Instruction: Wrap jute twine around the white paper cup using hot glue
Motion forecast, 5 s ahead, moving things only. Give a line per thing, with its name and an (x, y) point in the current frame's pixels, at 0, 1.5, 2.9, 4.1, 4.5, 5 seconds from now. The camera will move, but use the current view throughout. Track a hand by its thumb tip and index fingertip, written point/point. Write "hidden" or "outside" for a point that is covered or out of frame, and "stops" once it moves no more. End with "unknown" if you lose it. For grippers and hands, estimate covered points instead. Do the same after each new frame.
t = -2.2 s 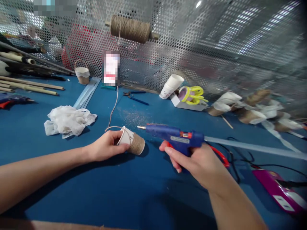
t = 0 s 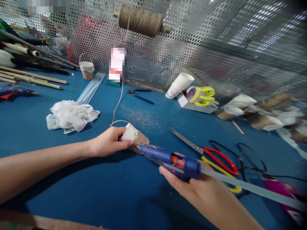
blue hot glue gun: (172, 161) (178, 155) (182, 150) (182, 153) (179, 158) (182, 150)
left hand: (134, 145)/(134, 144) (133, 147)/(133, 148) (131, 149)/(134, 149) (131, 149)/(132, 151) (132, 149)/(130, 149) (131, 149)/(133, 150)
right hand: (166, 167)/(165, 172) (169, 161)/(167, 171) (172, 159)/(192, 188) (173, 161)/(184, 184) (168, 166)/(166, 172) (172, 158)/(180, 175)

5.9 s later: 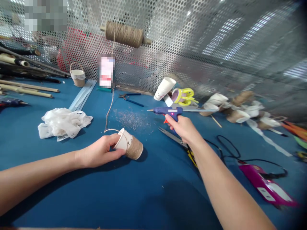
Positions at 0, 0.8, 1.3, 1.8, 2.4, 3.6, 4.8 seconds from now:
twine-wrapped white paper cup: (129, 144) (130, 148) (131, 150) (132, 149) (133, 151) (130, 146) (124, 149)
blue hot glue gun: (169, 112) (161, 119) stops
strand of jute twine: (110, 107) (108, 115) (121, 114) (119, 114) (118, 114) (119, 114) (111, 118)
left hand: (124, 151)/(125, 151) (125, 153)/(125, 153) (126, 155)/(128, 155) (126, 156)/(127, 155) (126, 157)/(130, 156) (127, 155)/(128, 150) (127, 151)/(123, 153)
right hand: (164, 116)/(165, 123) (122, 127)/(123, 130) (136, 127)/(138, 130) (136, 128)/(138, 131) (135, 129)/(137, 133) (135, 130)/(137, 136) (130, 138)/(131, 143)

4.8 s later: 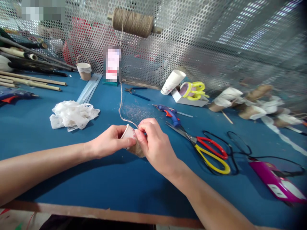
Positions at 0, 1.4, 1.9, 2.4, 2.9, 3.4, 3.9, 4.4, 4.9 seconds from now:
twine-wrapped white paper cup: (133, 141) (134, 136) stops
blue hot glue gun: (170, 113) (182, 119) (173, 136) (173, 138) (174, 138) (174, 138) (173, 138) stops
right hand: (139, 130)/(140, 135) (171, 130)/(169, 132) (166, 145)/(176, 160) (166, 147)/(170, 158) (168, 147)/(167, 156) unknown

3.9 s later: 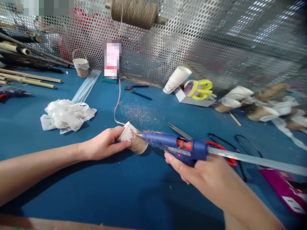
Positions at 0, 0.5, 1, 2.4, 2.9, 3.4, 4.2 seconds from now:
blue hot glue gun: (177, 144) (177, 143) (177, 142) (177, 148) (176, 152) (176, 151) (179, 148)
right hand: (170, 154)/(169, 165) (169, 151)/(181, 172) (169, 150)/(180, 169) (170, 160)/(166, 164) (168, 162)/(167, 166) (168, 159)/(169, 165) (171, 156)/(172, 168)

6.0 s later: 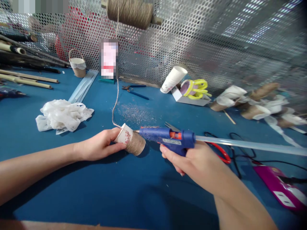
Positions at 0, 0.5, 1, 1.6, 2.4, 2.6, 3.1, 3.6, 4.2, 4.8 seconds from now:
twine-wrapped white paper cup: (130, 140) (131, 141) (132, 142) (132, 142) (133, 144) (134, 146) (135, 147) (136, 147) (135, 145) (130, 144)
blue hot glue gun: (169, 137) (167, 136) (174, 107) (165, 109) (167, 112) stops
strand of jute twine: (115, 105) (115, 105) (115, 105) (115, 105) (126, 97) (131, 100) (125, 103) (123, 104) (123, 105) (115, 104)
left hand: (126, 145)/(126, 144) (127, 145)/(128, 145) (127, 146)/(129, 144) (127, 146)/(127, 147) (128, 148)/(130, 147) (128, 150)/(130, 149) (129, 152)/(132, 150) (129, 153)/(132, 151) (128, 151)/(130, 150) (133, 147)/(132, 145)
right hand: (162, 146)/(168, 157) (161, 144)/(165, 154) (168, 109)/(168, 113) (160, 107)/(161, 107) (141, 118)/(143, 118) (144, 119)/(146, 122) (142, 122)/(144, 125) (139, 124)/(141, 128) (138, 125)/(140, 132) (136, 129)/(137, 134)

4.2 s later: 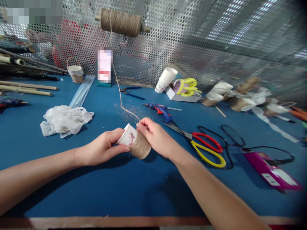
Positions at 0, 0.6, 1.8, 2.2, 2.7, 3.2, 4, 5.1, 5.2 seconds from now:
twine-wrapped white paper cup: (135, 141) (131, 141) (130, 140) (130, 142) (127, 134) stops
blue hot glue gun: (162, 110) (162, 110) (162, 110) (162, 110) (163, 110) (164, 102) (164, 131) (162, 137) (162, 137)
strand of jute twine: (122, 107) (115, 106) (116, 105) (117, 105) (115, 102) stops
left hand: (129, 147)/(131, 147) (133, 142)/(132, 141) (130, 142)/(131, 141) (129, 144)/(129, 142) (127, 137)/(129, 133) (125, 137)/(126, 135) (125, 137)/(128, 134) (125, 135)/(130, 133) (125, 136)/(130, 133)
right hand: (137, 124)/(139, 130) (135, 127)/(136, 132) (133, 129)/(135, 133) (132, 129)/(134, 132) (164, 105)/(165, 103) (162, 111)/(162, 110) (155, 139)/(157, 145) (153, 148)/(157, 155) (153, 148)/(160, 159)

